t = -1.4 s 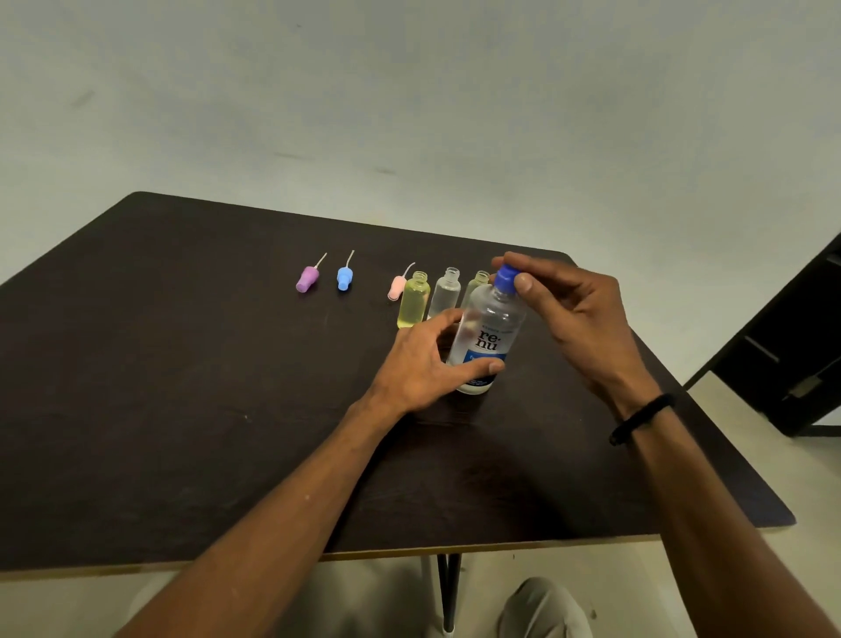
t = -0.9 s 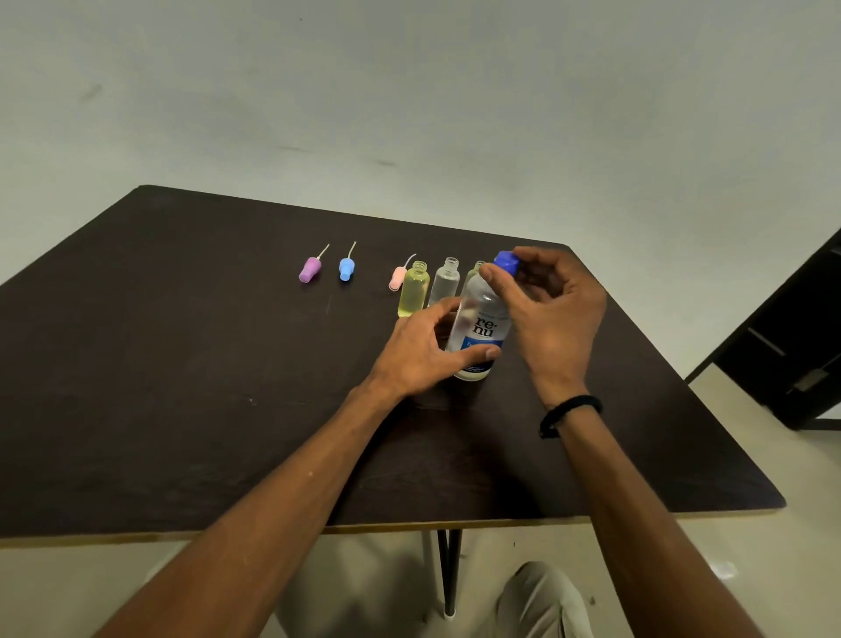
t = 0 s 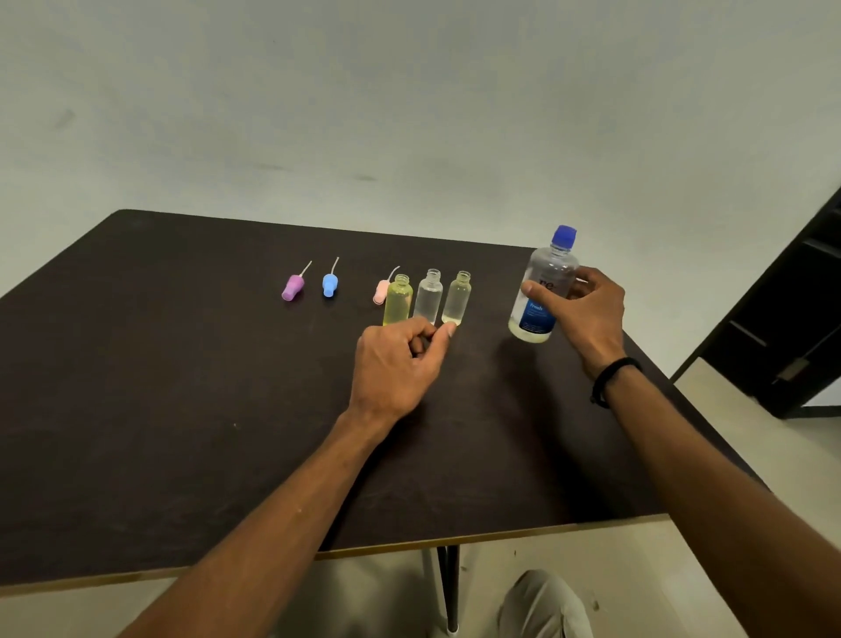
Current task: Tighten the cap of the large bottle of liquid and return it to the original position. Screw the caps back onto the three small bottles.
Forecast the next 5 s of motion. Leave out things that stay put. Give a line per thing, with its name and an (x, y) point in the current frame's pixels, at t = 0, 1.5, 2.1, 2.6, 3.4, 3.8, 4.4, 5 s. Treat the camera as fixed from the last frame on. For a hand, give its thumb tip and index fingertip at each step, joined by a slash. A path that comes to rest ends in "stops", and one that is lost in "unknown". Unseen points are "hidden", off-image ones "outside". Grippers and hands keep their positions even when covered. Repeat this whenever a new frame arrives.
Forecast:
large clear Renu bottle with blue cap: (543, 287) (525, 276) stops
purple spray cap: (293, 287) (291, 273) (362, 228) (396, 224) (439, 223) (447, 225) (428, 231) (417, 235)
small yellow bottle: (397, 301) (397, 301) (397, 301) (397, 301) (395, 297) (375, 269) (378, 271) (405, 284)
left hand: (446, 323)/(436, 349) (299, 272)/(290, 274) (363, 240)/(369, 228) (379, 247)/(377, 219) (408, 313)/(395, 286) (390, 281)/(374, 263) (393, 285)/(375, 260) (419, 296)/(406, 272)
right hand: (526, 283)/(557, 266) (329, 289)/(345, 304) (377, 249)/(394, 245) (411, 243)/(410, 232) (442, 240)/(458, 227) (446, 237)/(470, 223) (425, 241)/(453, 219) (420, 246)/(438, 232)

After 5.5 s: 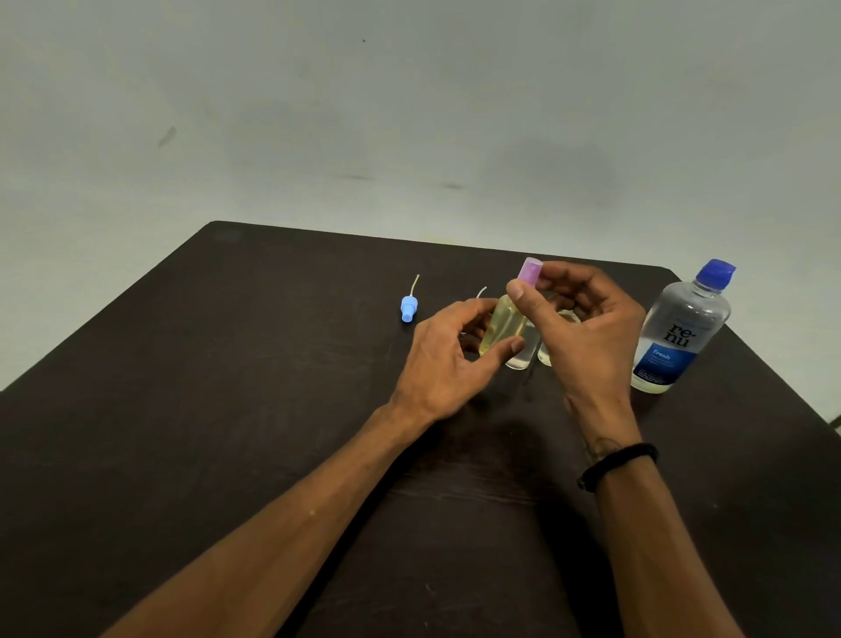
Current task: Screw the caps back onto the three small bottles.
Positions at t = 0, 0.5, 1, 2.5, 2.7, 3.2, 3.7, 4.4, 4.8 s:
purple spray cap: (528, 274) (515, 268) (524, 270) (512, 274) (516, 275) (522, 275) (506, 276) (419, 245) (376, 248)
small yellow bottle: (501, 328) (499, 321) (506, 329) (493, 335) (493, 342) (493, 340) (473, 335) (412, 294) (375, 290)
left hand: (519, 338)/(501, 303) (508, 325)/(506, 307) (511, 328)/(511, 313) (494, 327)/(517, 330) (492, 334)/(522, 339) (493, 332)/(516, 328) (476, 338)/(483, 323) (426, 300)/(417, 277) (396, 290)/(376, 273)
right hand: (515, 283)/(537, 267) (527, 284)/(528, 260) (522, 288)/(532, 263) (537, 282)/(521, 266) (526, 291)/(509, 271) (525, 294)/(514, 268) (496, 294)/(508, 272) (443, 317)/(468, 285) (426, 337)/(435, 315)

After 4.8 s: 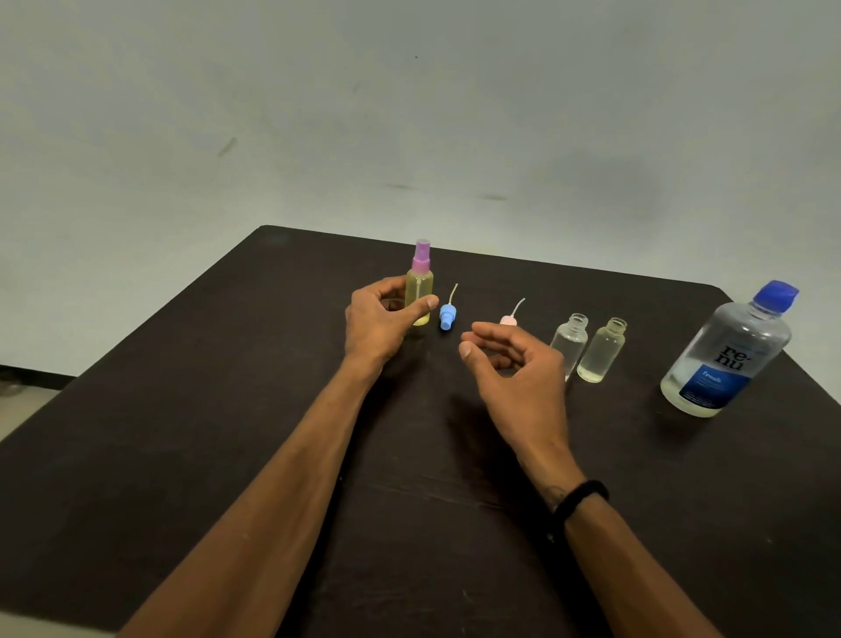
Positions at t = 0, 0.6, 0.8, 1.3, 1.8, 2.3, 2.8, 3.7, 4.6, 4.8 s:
light blue spray cap: (447, 316) (447, 316) (447, 316) (447, 316) (454, 313) (449, 317) (443, 322) (475, 331) (609, 278) (669, 278)
left hand: (437, 297)/(418, 281) (445, 313)/(405, 295) (456, 300)/(405, 315) (468, 334)/(464, 306) (467, 331)/(454, 317) (468, 339)/(452, 332) (468, 334)/(451, 325) (483, 330)/(468, 323) (505, 294)/(531, 309) (563, 367)/(541, 326)
right hand: (467, 346)/(476, 325) (468, 346)/(476, 330) (471, 345)/(479, 329) (486, 348)/(491, 335) (484, 348)/(490, 337) (482, 354)/(490, 341) (481, 355)/(487, 341) (498, 343)/(501, 335) (609, 290)/(585, 273) (651, 291)/(637, 268)

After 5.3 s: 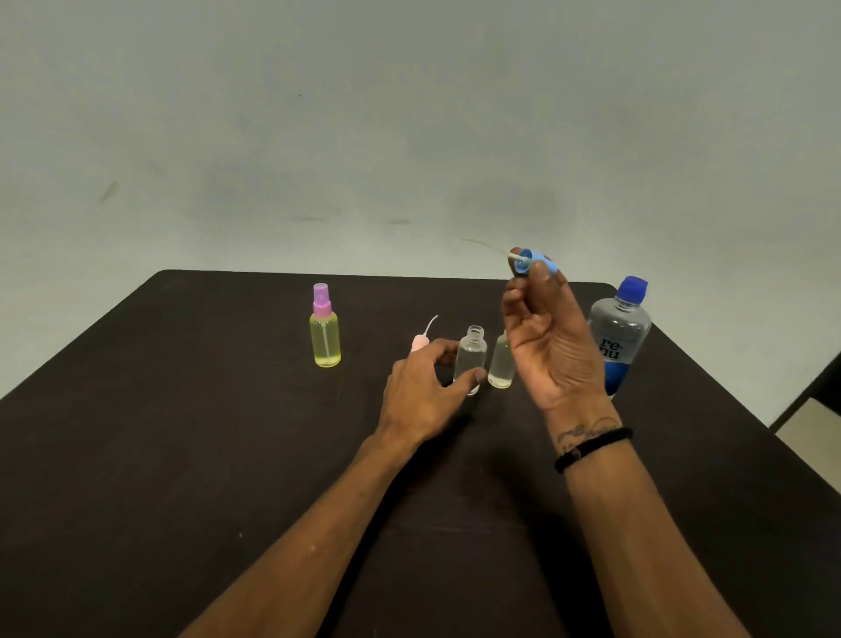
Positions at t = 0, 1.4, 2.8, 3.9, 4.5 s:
light blue spray cap: (534, 262) (496, 296) (501, 301) (491, 305) (487, 305)
left hand: (483, 366)/(466, 345) (483, 361)/(467, 327) (490, 361)/(476, 331) stops
right hand: (541, 272)/(530, 256) (497, 306)/(511, 279) (491, 310)/(504, 290) (492, 317)/(499, 295) (494, 320)/(498, 295)

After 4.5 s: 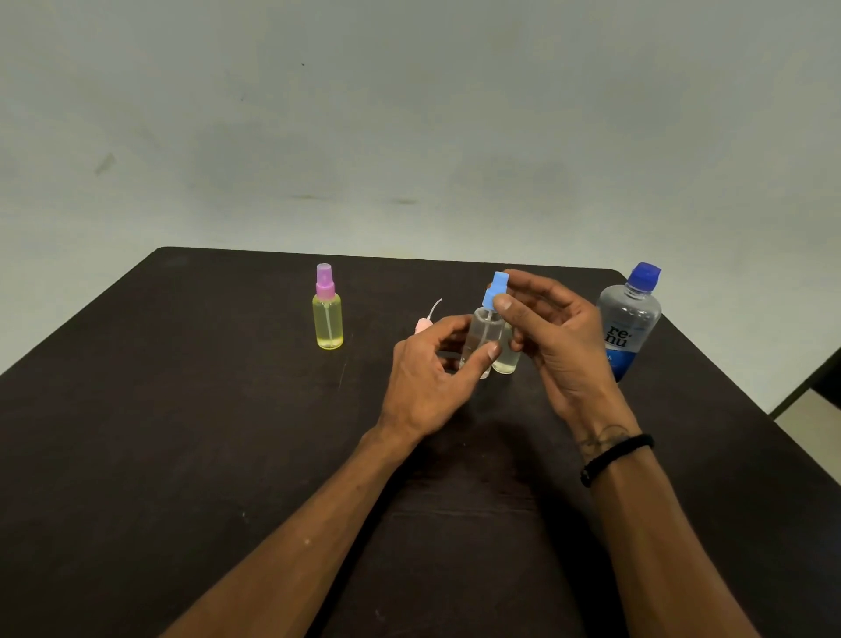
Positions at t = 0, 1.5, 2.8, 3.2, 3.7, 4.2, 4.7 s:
light blue spray cap: (495, 289) (490, 288) (498, 296) (498, 297) (503, 290) (488, 287) (394, 285)
small clear bottle: (481, 341) (481, 339) (483, 355) (484, 356) (488, 347) (474, 344) (385, 337)
left hand: (494, 343)/(481, 318) (489, 338)/(478, 318) (481, 342)/(501, 352) (484, 342)/(506, 349) (487, 345)/(493, 332) (480, 338)/(475, 330) (406, 327)/(384, 312)
right hand: (502, 305)/(507, 279) (504, 295)/(501, 275) (511, 297)/(484, 293) (508, 302)/(488, 291) (506, 300)/(504, 286) (479, 300)/(486, 282) (416, 331)/(421, 317)

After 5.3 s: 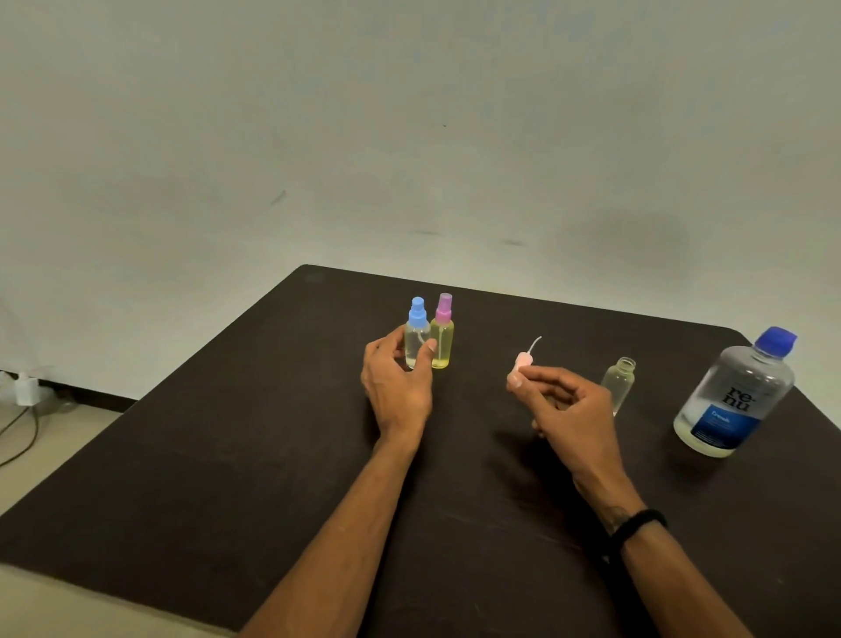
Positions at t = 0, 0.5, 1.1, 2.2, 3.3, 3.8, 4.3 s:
pale pink spray cap: (520, 364) (520, 364) (519, 364) (643, 346) (645, 326) (601, 255) (575, 262)
small pale green bottle: (618, 385) (618, 385) (618, 385) (618, 385) (559, 351) (524, 334) (527, 332)
left hand: (429, 339)/(407, 324) (433, 346)/(403, 323) (476, 340)/(456, 359) (595, 407)/(571, 369) (561, 358)/(544, 336) (535, 342)/(518, 326) (540, 344)/(521, 326)
right hand: (515, 379)/(520, 371) (524, 385)/(538, 356) (506, 383)/(515, 379) (640, 356)/(668, 338) (635, 331)/(682, 303) (586, 255)/(617, 231) (558, 268)/(583, 231)

